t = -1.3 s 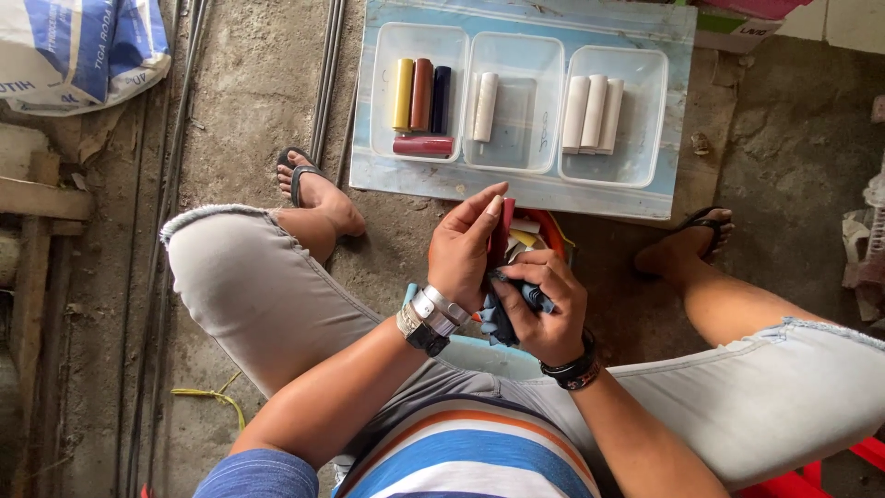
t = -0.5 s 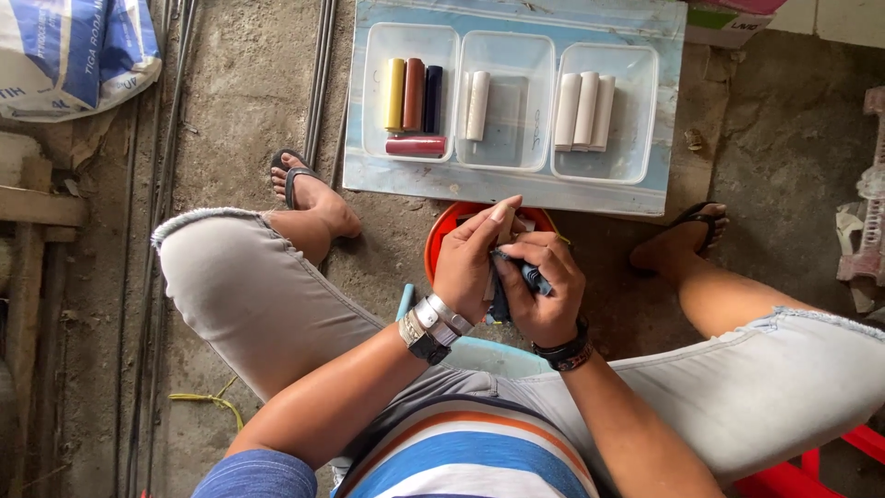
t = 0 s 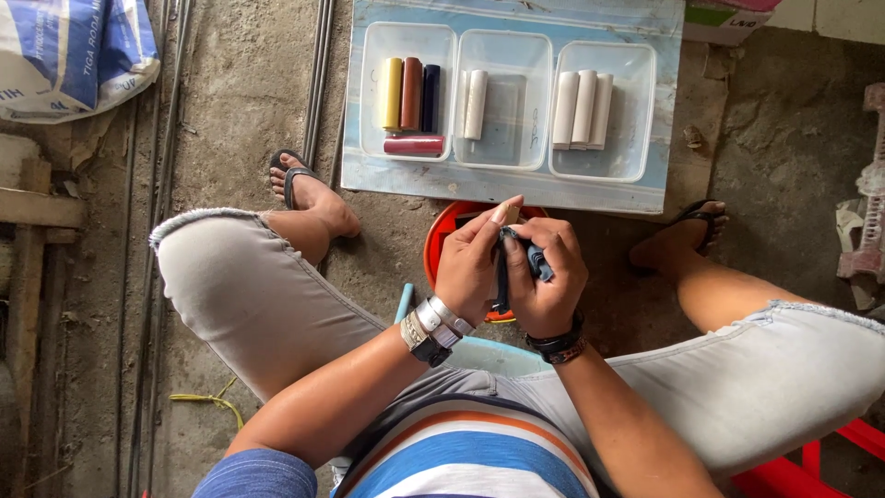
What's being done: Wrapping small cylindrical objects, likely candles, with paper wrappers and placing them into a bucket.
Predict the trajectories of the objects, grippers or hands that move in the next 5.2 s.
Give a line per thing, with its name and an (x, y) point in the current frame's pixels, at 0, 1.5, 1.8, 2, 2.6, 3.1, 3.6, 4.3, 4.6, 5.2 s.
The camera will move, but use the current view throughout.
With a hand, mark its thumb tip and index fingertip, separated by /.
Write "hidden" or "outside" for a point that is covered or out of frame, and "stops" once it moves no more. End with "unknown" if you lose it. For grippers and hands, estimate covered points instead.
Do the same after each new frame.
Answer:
dark red casing with tan side: (505, 227) (484, 219) (483, 222) (483, 225) (502, 242) (508, 260) (520, 263) (511, 257) (502, 247) (491, 239)
blue-gray cloth: (523, 266) (504, 280) (507, 291) (508, 297) (523, 282) (536, 264) (557, 246) (543, 254) (526, 269) (511, 294)
left hand: (501, 212)/(514, 195) (481, 201)/(487, 183) (477, 197)/(484, 179) (477, 198)/(487, 180) (496, 211)/(512, 199) (513, 215)/(527, 208) (529, 225)/(543, 216) (516, 220)/(531, 207) (509, 213)/(524, 198) (492, 206)/(502, 189)
right hand: (510, 233)/(513, 230) (487, 249)/(492, 244) (483, 272)/(487, 264) (481, 281)/(487, 270) (508, 258)/(507, 246) (525, 238)/(528, 229) (551, 218)/(556, 213) (530, 228)/(535, 223) (512, 242)/(517, 237) (490, 274)/(494, 265)

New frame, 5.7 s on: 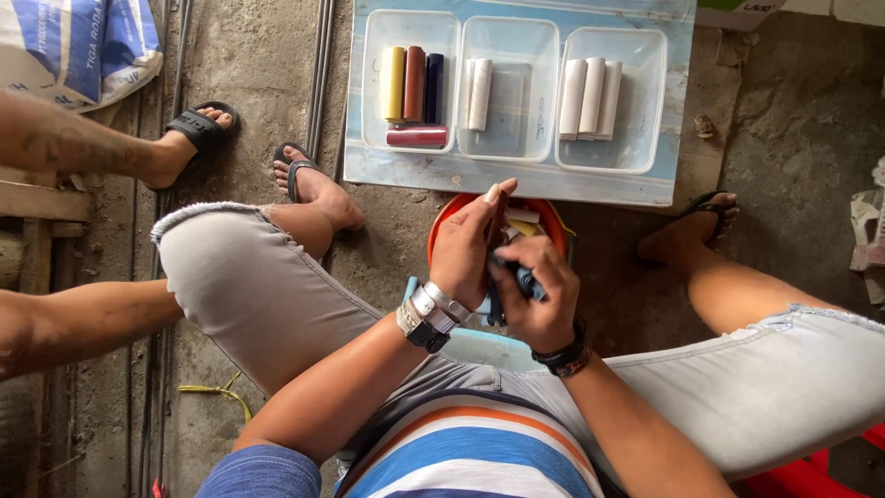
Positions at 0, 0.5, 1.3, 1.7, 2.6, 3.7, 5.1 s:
dark red casing with tan side: (495, 232) (495, 236) (504, 260) (496, 250) (497, 237) (502, 261) (494, 265)
blue-gray cloth: (516, 284) (513, 287) (543, 235) (532, 252) (519, 296) (546, 253) (526, 268)
left hand: (493, 198)/(506, 183) (497, 193)/(512, 182) (517, 194)/(541, 200) (494, 192)/(519, 186) (497, 193)/(518, 184) (515, 204)/(535, 208) (509, 204)/(522, 208)
right hand: (495, 264)/(519, 233) (490, 268)/(493, 258) (522, 206)/(529, 201) (506, 227)/(510, 222) (495, 282)/(495, 272) (521, 227)/(524, 219) (504, 244)/(505, 238)

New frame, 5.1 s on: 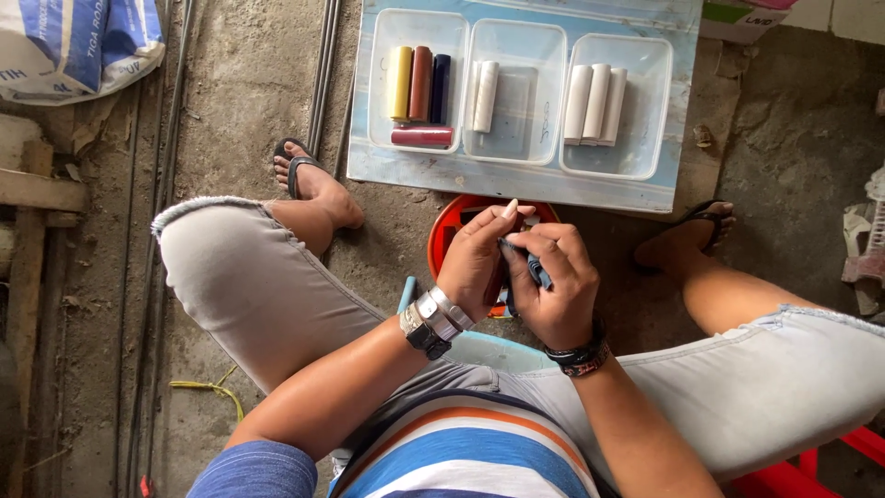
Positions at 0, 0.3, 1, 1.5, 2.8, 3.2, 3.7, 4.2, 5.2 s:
dark red casing with tan side: (498, 266) (496, 267) (501, 265) (495, 252) (506, 257) (508, 269) (501, 269) (499, 242) (498, 258)
blue-gray cloth: (531, 270) (531, 262) (544, 240) (523, 273) (544, 283) (558, 260) (542, 269) (522, 292) (531, 277)
left hand: (515, 205)/(527, 210) (510, 201)/(523, 214) (509, 203)/(526, 214) (499, 205)/(519, 204) (521, 201)/(539, 208) (530, 212)/(545, 222) (515, 205)/(532, 213) (499, 198)/(521, 200) (510, 205)/(515, 208)
right hand: (510, 245)/(511, 239) (512, 234)/(514, 228) (522, 214)/(529, 211) (498, 252)/(499, 246) (515, 266)/(515, 256) (534, 237)/(540, 231) (516, 247)/(521, 239) (491, 277)/(493, 267) (502, 261)/(504, 251)

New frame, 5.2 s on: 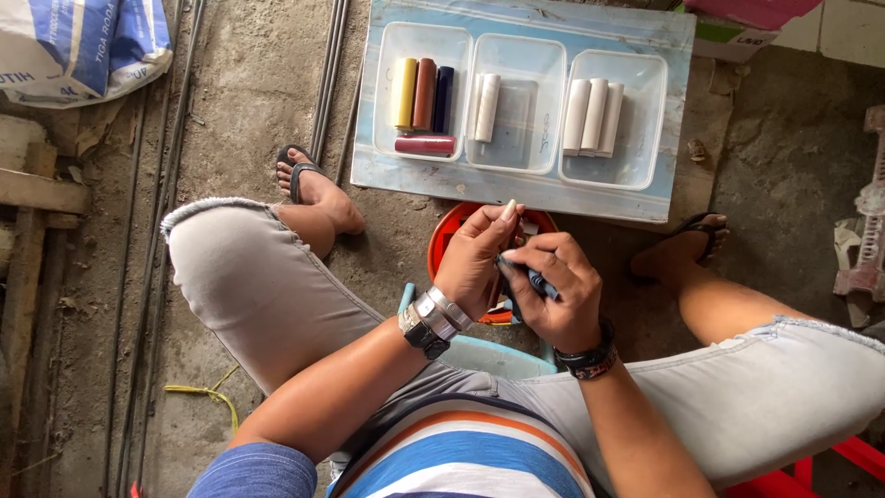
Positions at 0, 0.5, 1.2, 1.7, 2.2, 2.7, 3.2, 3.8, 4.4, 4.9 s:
dark red casing with tan side: (499, 263) (497, 265) (498, 242) (496, 244) (494, 246) (483, 226) (442, 142) (412, 90) (416, 78) hidden
blue-gray cloth: (532, 281) (535, 253) (525, 263) (523, 287) (520, 278) (491, 281) stops
left hand: (511, 211)/(516, 215) (505, 204)/(515, 215) (495, 198)/(507, 198) (505, 197)/(505, 191) (503, 193)/(497, 180) (492, 183)/(485, 169) (453, 131)/(441, 107) (417, 90)/(410, 75) (418, 77)/(417, 87) (406, 73)/(416, 87)
right hand: (504, 264)/(506, 254) (509, 228)/(512, 224) (497, 244)/(501, 239) (491, 278)/(495, 267) (504, 281)/(502, 259) (509, 236)/(490, 230) (441, 177)/(445, 168) (438, 97)/(437, 90) (433, 85)/(441, 88) (435, 86)/(442, 89)

